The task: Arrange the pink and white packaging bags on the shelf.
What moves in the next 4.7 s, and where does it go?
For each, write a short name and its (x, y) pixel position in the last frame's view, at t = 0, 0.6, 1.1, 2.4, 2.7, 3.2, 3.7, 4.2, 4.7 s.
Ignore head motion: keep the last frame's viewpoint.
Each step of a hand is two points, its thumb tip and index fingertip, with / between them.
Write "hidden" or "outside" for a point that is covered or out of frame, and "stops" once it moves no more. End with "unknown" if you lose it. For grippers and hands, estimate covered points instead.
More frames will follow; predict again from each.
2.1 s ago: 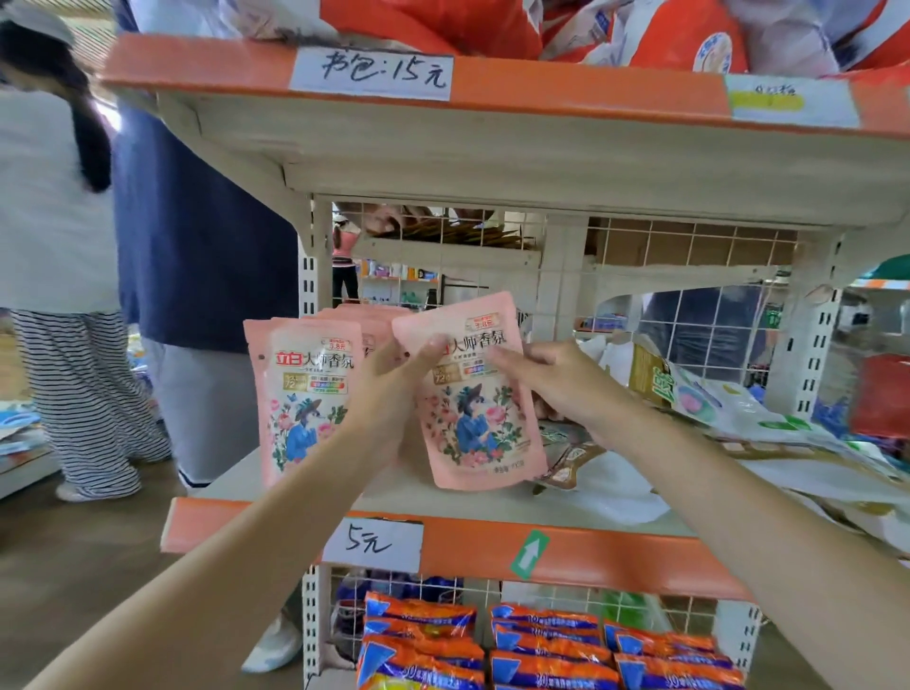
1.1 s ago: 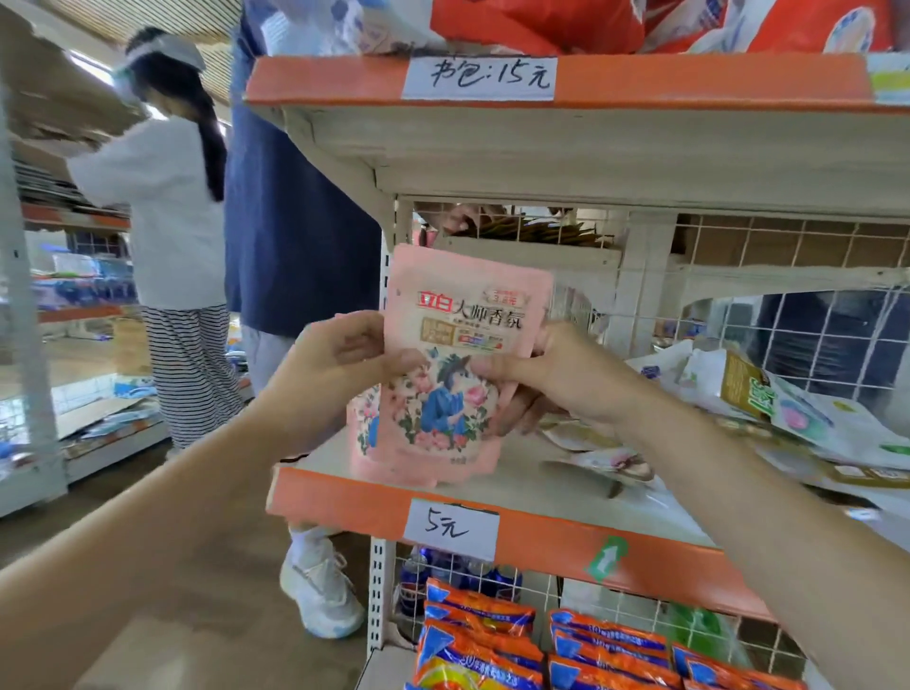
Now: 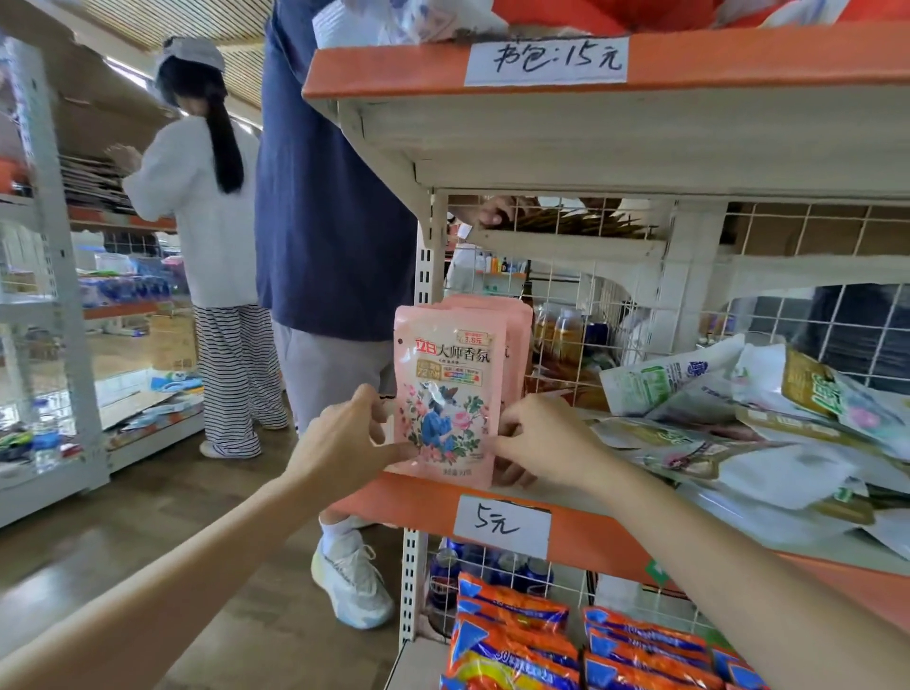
white and gold laundry pod bag: (668, 378) (699, 375) (716, 378) (675, 334) (720, 314) (794, 326) (793, 332) (663, 309) (599, 349)
white and gold laundry pod bag: hidden hidden hidden (685, 431) (685, 431) (685, 431) (682, 457) (665, 461) (665, 461)
white and gold laundry pod bag: hidden (765, 463) (765, 463) (765, 463) (765, 463) (765, 463) (768, 514) (745, 519) (745, 519)
left hand: (420, 441)/(387, 418) (647, 409)/(649, 408) (680, 409)/(677, 411) (655, 289)/(621, 270) (676, 288)/(657, 287) (656, 402)/(652, 397) (694, 440)/(677, 455) (632, 315)/(611, 304) (564, 321)/(545, 316)
right hand: (483, 441)/(487, 451) (734, 400)/(722, 393) (830, 396)/(845, 411) (881, 456)/(870, 461) (764, 337)/(761, 333) (857, 323)/(843, 304) (863, 313)/(841, 308) (716, 312)/(701, 304) (691, 385)/(691, 381)

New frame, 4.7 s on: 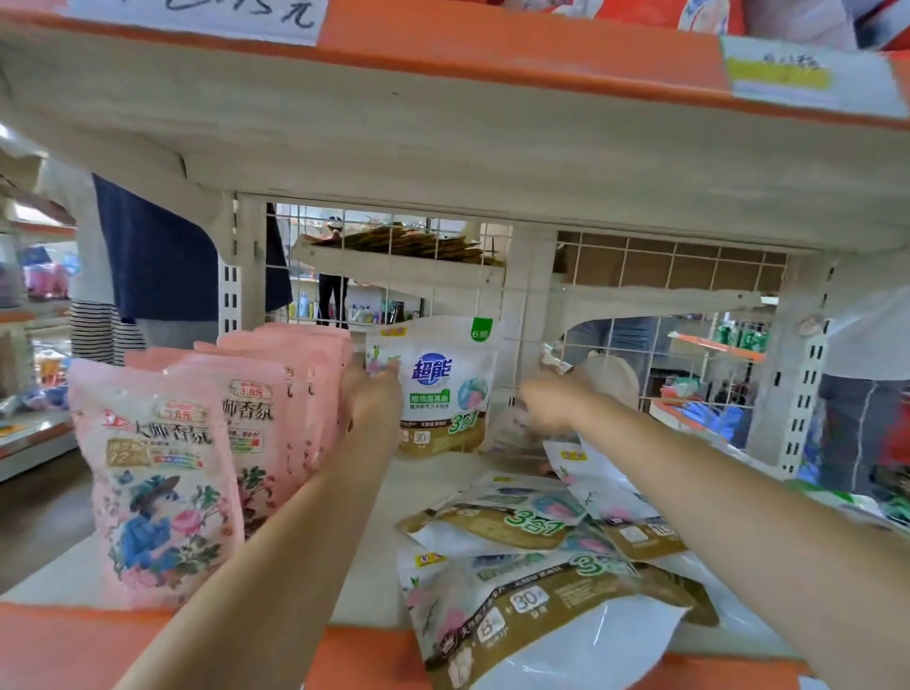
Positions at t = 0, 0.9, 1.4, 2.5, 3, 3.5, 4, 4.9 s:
white and gold laundry pod bag: (434, 387) (503, 420) (535, 359) hidden hidden hidden hidden hidden
white and gold laundry pod bag: (552, 373) (599, 325) (501, 418) (484, 406) (495, 388) (527, 324) hidden hidden
white and gold laundry pod bag: (495, 515) (495, 515) (495, 515) (491, 519) (497, 529) (460, 469) (493, 410) (472, 430)
left hand: (394, 356)/(376, 349) (470, 365)/(450, 368) (527, 345)/(524, 381) (465, 484)/(440, 481) (470, 498)/(451, 496) (422, 385)/(422, 380) (430, 377)/(433, 378) (453, 431)/(425, 397)
right hand: (527, 423)/(530, 417) (662, 311)/(667, 317) (514, 433)/(495, 398) (534, 397)/(533, 395) (547, 372)/(544, 371) (574, 336)/(572, 341) (555, 410)/(541, 403) (565, 480)/(589, 484)

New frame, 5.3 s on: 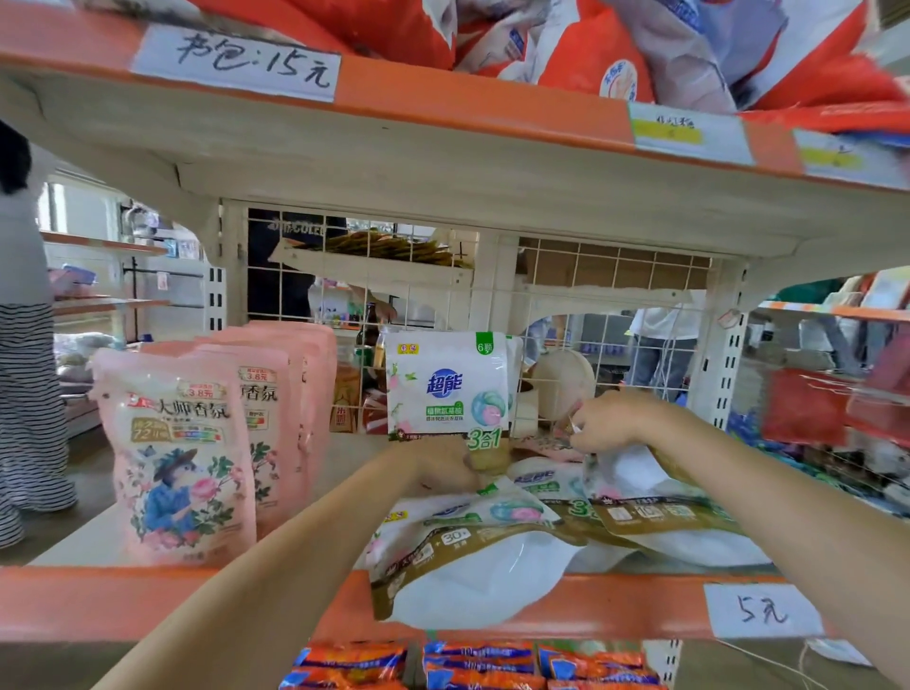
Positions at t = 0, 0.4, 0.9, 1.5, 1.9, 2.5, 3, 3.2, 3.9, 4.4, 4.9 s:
white and gold laundry pod bag: (469, 555) (471, 559) (482, 461) (418, 416) (414, 415) (397, 409) (397, 409) hidden hidden hidden hidden
white and gold laundry pod bag: hidden hidden (548, 535) (548, 535) (548, 535) (573, 522) (516, 440) (447, 428) (439, 437) (445, 422) (466, 417)
white and gold laundry pod bag: hidden hidden hidden hidden hidden hidden hidden hidden (586, 517) (586, 517) (616, 524)
left hand: (486, 483)/(463, 490) (512, 486)/(491, 472) (484, 328)/(472, 332) (405, 409)/(359, 396) (459, 433)/(449, 421) (534, 483)/(516, 487) (492, 393)/(488, 379) (411, 405)/(396, 380) (415, 401)/(389, 400) (441, 438)/(395, 393) (449, 468)/(388, 383)
right hand: (575, 435)/(587, 444) (544, 430)/(557, 435) (500, 393)/(505, 400) (476, 415)/(480, 418) (550, 450)/(571, 452) (572, 442)/(612, 454) (583, 442)/(611, 454) (556, 444)/(561, 451) (471, 429)/(480, 423) (497, 456)/(501, 429) (580, 485)/(574, 449)

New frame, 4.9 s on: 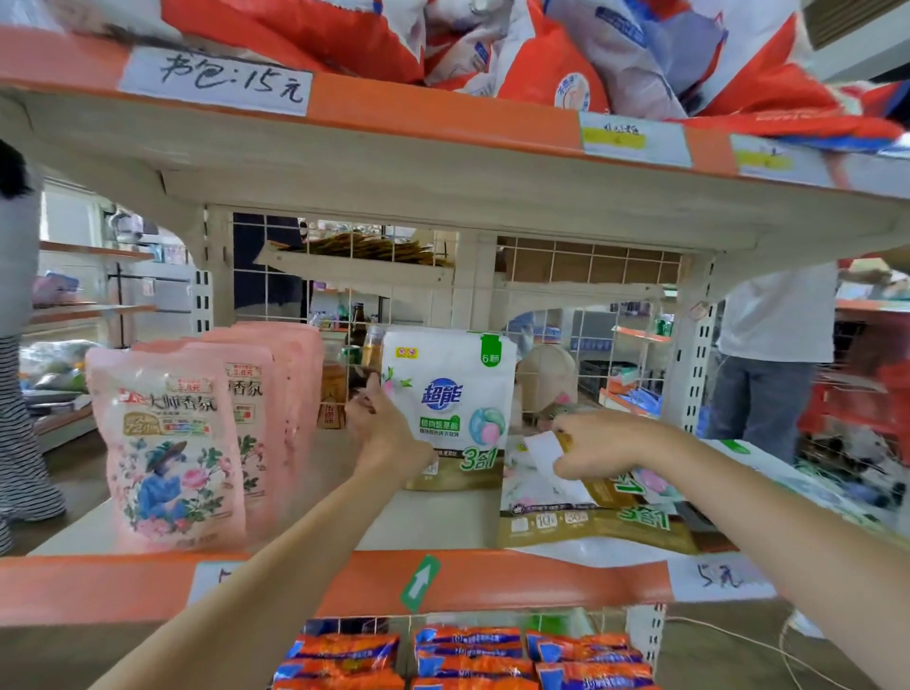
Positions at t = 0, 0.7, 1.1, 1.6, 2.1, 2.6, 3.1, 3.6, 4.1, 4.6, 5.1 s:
pink floral detergent pouch: hidden hidden hidden hidden (608, 430) (576, 426) (531, 440) (476, 441) (483, 444) (448, 440) (340, 403)
white and gold laundry pod bag: (583, 501) (621, 422) (674, 334) (687, 426) (676, 431) hidden hidden hidden hidden hidden hidden
left hand: (432, 458)/(372, 379) (570, 391)/(584, 401) (616, 486)/(595, 441) (594, 451)/(568, 431) (580, 420)/(597, 410) (554, 317)/(572, 294) (489, 357)/(463, 348) (439, 388)/(449, 382) (440, 409)/(426, 392) (435, 406)/(434, 401) (312, 427)/(296, 434)
right hand: (554, 469)/(551, 436) (637, 452)/(616, 399) (711, 372)/(706, 332) (724, 464)/(727, 442) (719, 471)/(699, 443) (652, 425)/(643, 397) (553, 424)/(552, 427) (494, 492)/(489, 476) (467, 369)/(472, 369) (469, 418)/(478, 442) (351, 446)/(361, 456)

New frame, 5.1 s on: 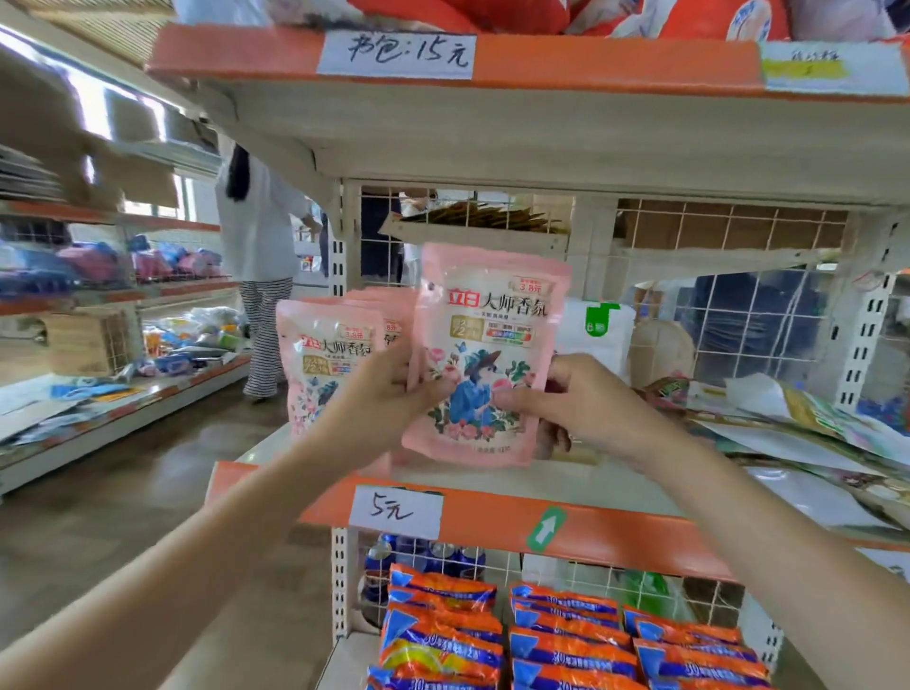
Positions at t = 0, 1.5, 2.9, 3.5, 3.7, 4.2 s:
pink floral detergent pouch: (483, 356) (353, 395) stops
white and gold laundry pod bag: hidden hidden (755, 425) (694, 416) (736, 415) (596, 324)
left hand: (455, 377)/(436, 383) (353, 444)/(327, 451) (763, 385)/(742, 389) (645, 306)/(690, 371) (707, 432)/(709, 440) (559, 369)/(541, 329)
right hand: (489, 396)/(500, 406) (401, 439)/(403, 451) (797, 415)/(785, 422) (771, 358)/(767, 349) (749, 333)/(736, 324) (705, 321)/(641, 346)

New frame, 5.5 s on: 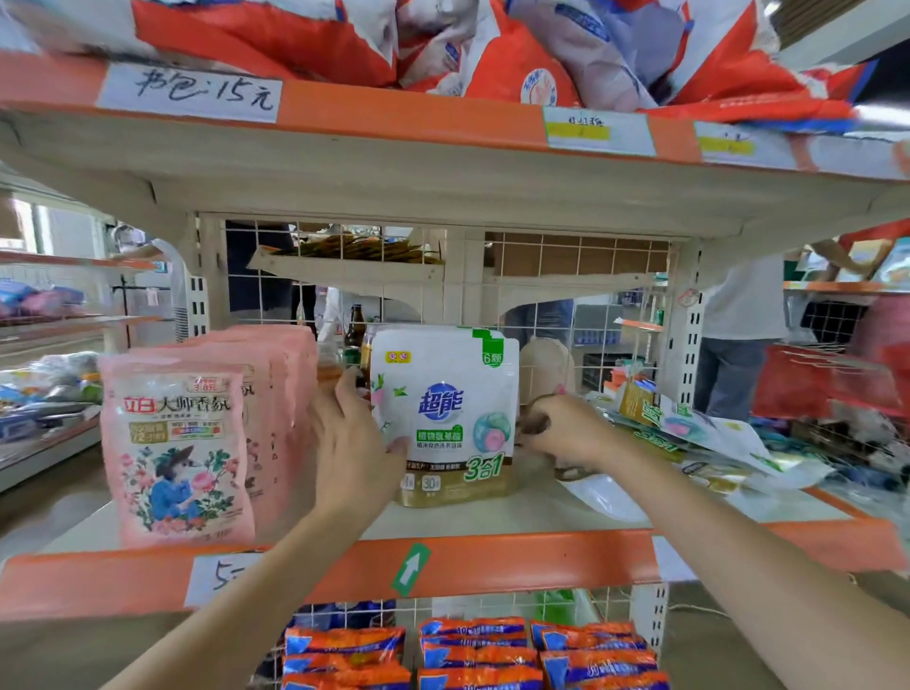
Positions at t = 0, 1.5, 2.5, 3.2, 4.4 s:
pink floral detergent pouch: hidden hidden (597, 389) (450, 433) (208, 442)
left hand: (401, 443)/(356, 378) (584, 404)/(568, 400) (561, 388)/(564, 359) (435, 457)/(418, 451) (161, 503)/(159, 487)
right hand: (514, 441)/(525, 439) (653, 404)/(662, 423) (612, 399)/(606, 388) (450, 466)/(440, 447) (235, 502)/(236, 499)

